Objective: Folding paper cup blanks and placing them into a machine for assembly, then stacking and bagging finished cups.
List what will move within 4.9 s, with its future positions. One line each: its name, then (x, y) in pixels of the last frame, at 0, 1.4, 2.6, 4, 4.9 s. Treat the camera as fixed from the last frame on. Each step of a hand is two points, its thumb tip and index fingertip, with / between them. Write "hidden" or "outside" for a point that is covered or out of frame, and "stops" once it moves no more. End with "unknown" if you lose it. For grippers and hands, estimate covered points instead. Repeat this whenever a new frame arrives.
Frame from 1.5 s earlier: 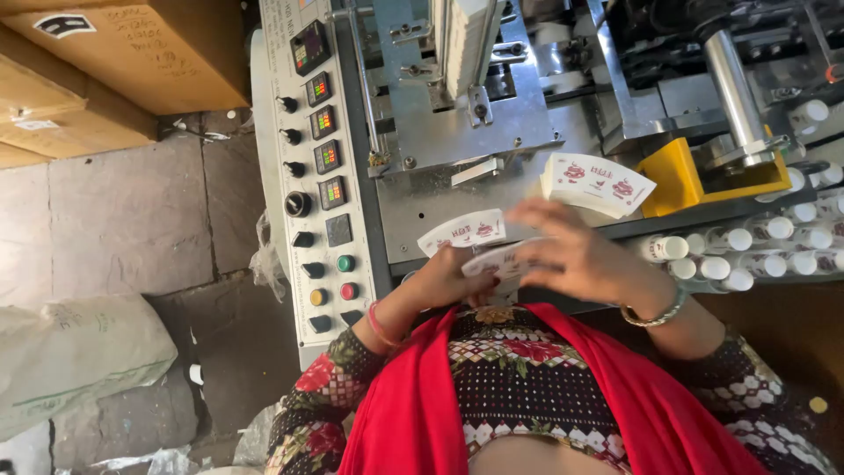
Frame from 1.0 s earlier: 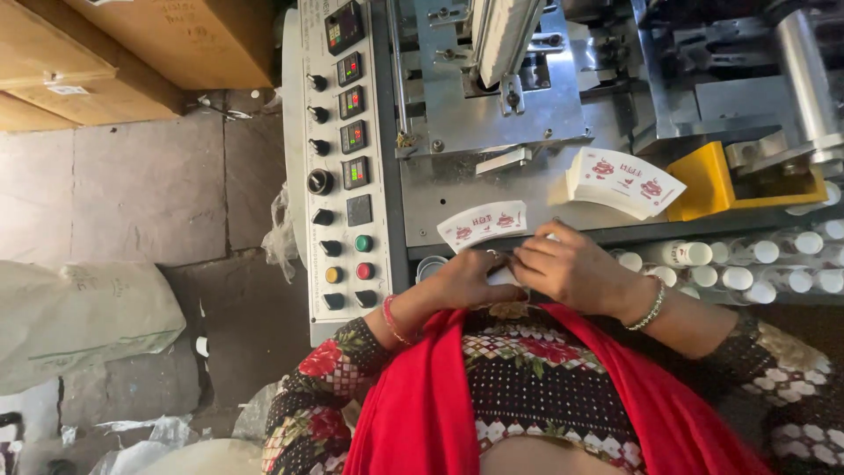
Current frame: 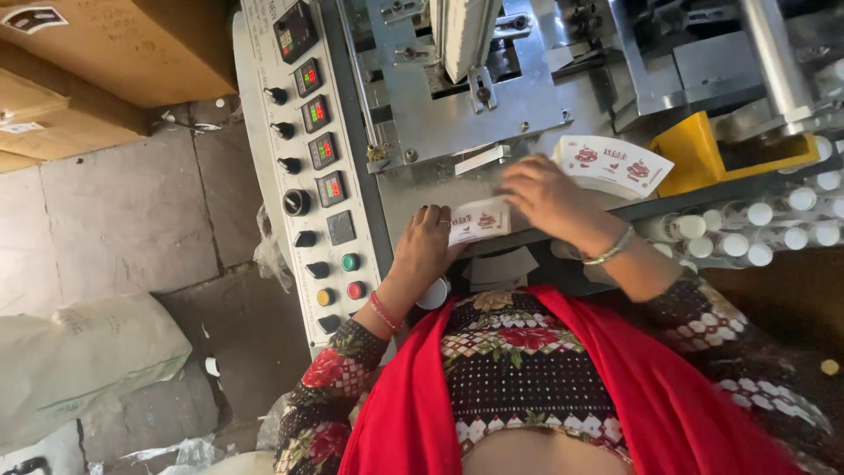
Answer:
stack of printed paper cup blanks: (472, 223) (457, 216) (472, 224) (461, 219) (474, 216)
small bunch of paper cup blanks: hidden hidden hidden (501, 271) (476, 210)
left hand: (464, 244)/(448, 213) (499, 290)/(484, 265) (462, 244)/(444, 213) (494, 294)/(486, 259) (472, 241)/(447, 204)
right hand: (506, 202)/(508, 190) (512, 275)/(499, 264) (587, 190)/(585, 172) (529, 287)/(495, 264) (505, 199)/(504, 183)

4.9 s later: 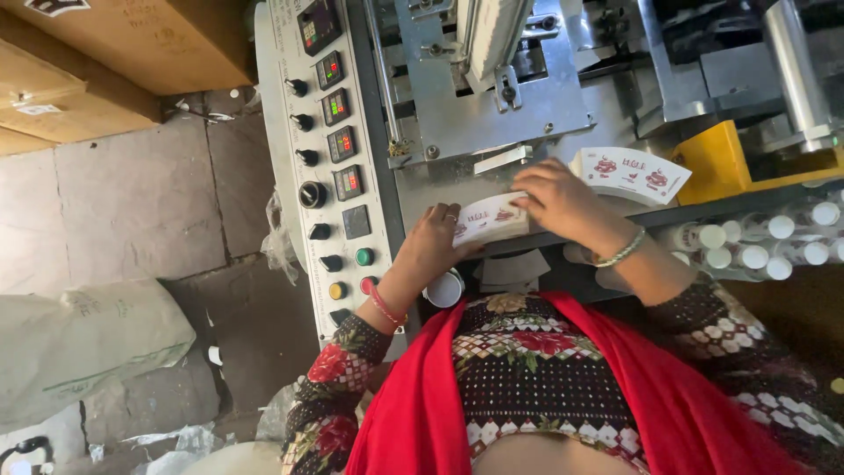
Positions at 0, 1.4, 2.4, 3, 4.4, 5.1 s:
stack of printed paper cup blanks: (484, 222) (471, 232) (471, 232) (486, 230) (487, 189) outside
small bunch of paper cup blanks: hidden (502, 282) (474, 216) hidden hidden hidden
left hand: (480, 246)/(457, 208) (512, 312)/(504, 292) (478, 234)/(460, 202) (473, 239)/(479, 209) (504, 156)/(483, 89) (414, 169)/(399, 134)
right hand: (515, 205)/(515, 189) (527, 293)/(526, 284) (487, 228)/(482, 198) (510, 243)/(498, 203) (493, 199)/(479, 189) (591, 55)/(605, 16)

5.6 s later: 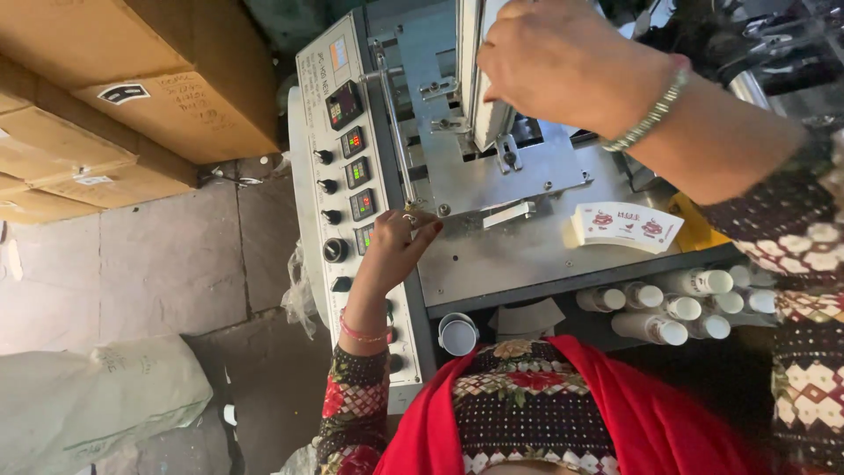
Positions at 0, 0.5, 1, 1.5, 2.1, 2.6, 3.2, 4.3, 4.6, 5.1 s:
stack of printed paper cup blanks: hidden hidden hidden (556, 277) (525, 326) (522, 305) (502, 269) (502, 261) stops
small bunch of paper cup blanks: hidden hidden hidden hidden hidden hidden hidden (522, 315) (525, 315) (500, 253)
left hand: (437, 225)/(436, 218) (496, 86)/(485, 85) (491, 111)/(485, 114) (543, 294)/(548, 294) (528, 351)/(511, 333) (507, 318)/(504, 306) (480, 268)/(477, 256) (528, 345)/(531, 318) (514, 333)/(513, 310) (506, 276)/(497, 259)
right hand: (498, 78)/(513, 51) (624, 242)/(620, 219) (606, 245)/(607, 220) (564, 306)/(568, 288) (546, 332)/(533, 318) (538, 312)/(526, 296) (595, 241)/(591, 221) (546, 330)/(533, 315) (556, 320)/(525, 306) (517, 260)/(507, 239)

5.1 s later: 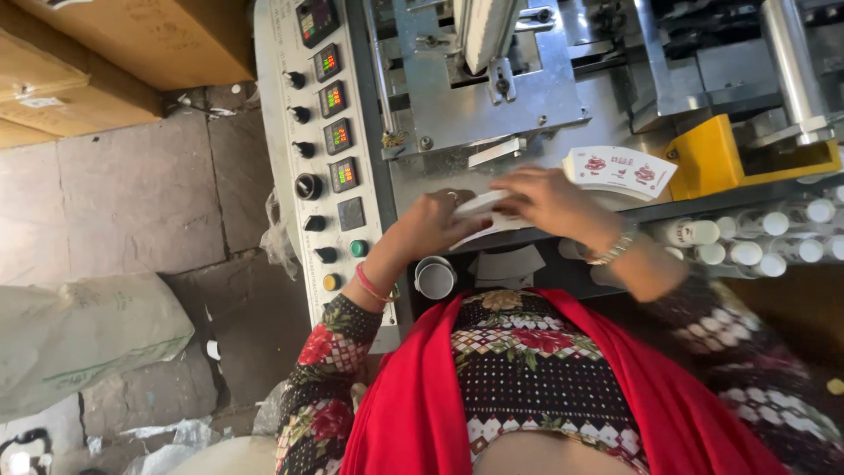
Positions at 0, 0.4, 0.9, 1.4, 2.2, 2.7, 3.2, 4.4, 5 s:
stack of printed paper cup blanks: (488, 227) (488, 227) (488, 227) (488, 227) (488, 227) (496, 211) (506, 202) (484, 208) (484, 208)
small bunch of paper cup blanks: hidden (597, 162) (570, 183) (509, 272) (494, 223) (493, 209) hidden hidden hidden
small bunch of paper cup blanks: hidden hidden hidden hidden hidden hidden (613, 155) (506, 254) (480, 188)
left hand: (487, 227)/(479, 209) (477, 234)/(459, 199) (499, 230)/(500, 228) (508, 288)/(503, 269) (491, 246)/(484, 229) (484, 232)/(467, 197) (488, 216)/(487, 210) (511, 270)/(497, 248) (482, 213)/(475, 212)
right hand: (501, 210)/(491, 187) (577, 181)/(583, 174) (580, 217)/(577, 197) (536, 272)/(522, 260) (519, 225)/(497, 209) (537, 195)/(539, 183) (616, 187)/(622, 164) (501, 248)/(519, 232) (494, 206)/(491, 175)

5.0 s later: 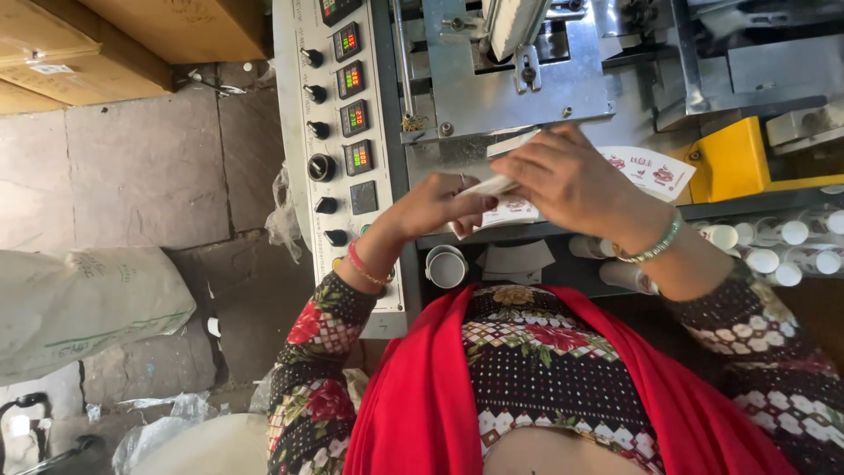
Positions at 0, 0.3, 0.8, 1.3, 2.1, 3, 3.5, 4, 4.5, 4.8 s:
stack of printed paper cup blanks: (504, 210) (501, 234) (503, 209) (510, 199) (497, 171) hidden hidden hidden hidden hidden
stack of printed paper cup blanks: hidden hidden hidden hidden hidden hidden hidden (641, 167) (623, 197) (591, 233)
small bunch of paper cup blanks: (491, 186) (499, 206) hidden hidden hidden hidden hidden hidden hidden hidden
left hand: (491, 211)/(484, 209) (489, 237)/(479, 192) (481, 211)/(486, 183) (480, 223)/(486, 182) (519, 157)/(496, 87) (440, 158)/(446, 162) (476, 99)/(474, 113) (539, 9)/(514, 18) (548, 222)/(553, 221) (542, 254)/(538, 244)
right hand: (504, 205)/(503, 173) (506, 238)/(509, 187) (521, 224)/(512, 179) (507, 242)/(519, 147) (522, 184)/(511, 174) unknown

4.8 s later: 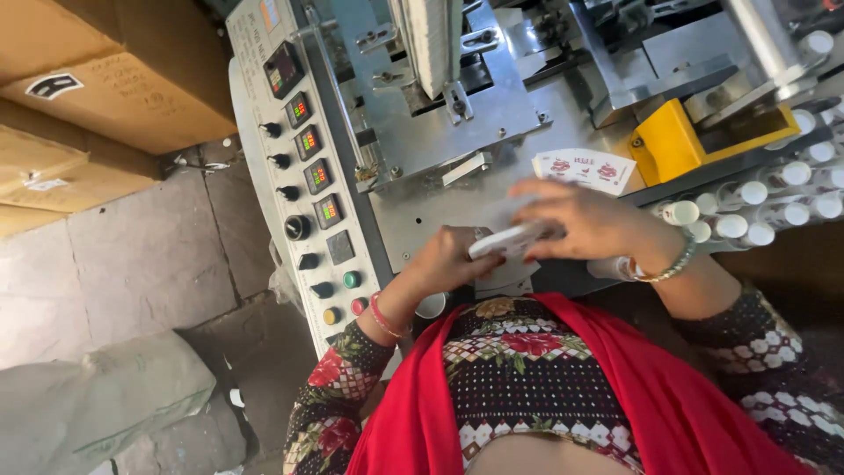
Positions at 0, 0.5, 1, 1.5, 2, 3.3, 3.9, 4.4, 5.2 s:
stack of printed paper cup blanks: (508, 240) (492, 274) (489, 260) (467, 232) (468, 223) (458, 234) (458, 234) (462, 226) (455, 229)
stack of printed paper cup blanks: (583, 169) (583, 169) (583, 169) (583, 169) (583, 169) (583, 169) (583, 169) (552, 190) (500, 264)
small bunch of paper cup blanks: hidden hidden hidden hidden (549, 178) (500, 271) (464, 214) hidden hidden
left hand: (499, 263)/(495, 254) (504, 296)/(495, 267) (485, 277)/(485, 265) (449, 232)/(445, 220) (475, 228)/(475, 232) (492, 293)/(483, 271) (467, 237)/(453, 215) (451, 235)/(439, 211) (497, 287)/(497, 266)
right hand: (529, 253)/(520, 228) (518, 276)/(503, 268) (515, 262)/(492, 244) (560, 188)/(559, 169) (553, 203)/(559, 178) (521, 289)/(490, 263) (479, 218)/(466, 197) (556, 218)/(567, 204) (520, 269)/(521, 261)

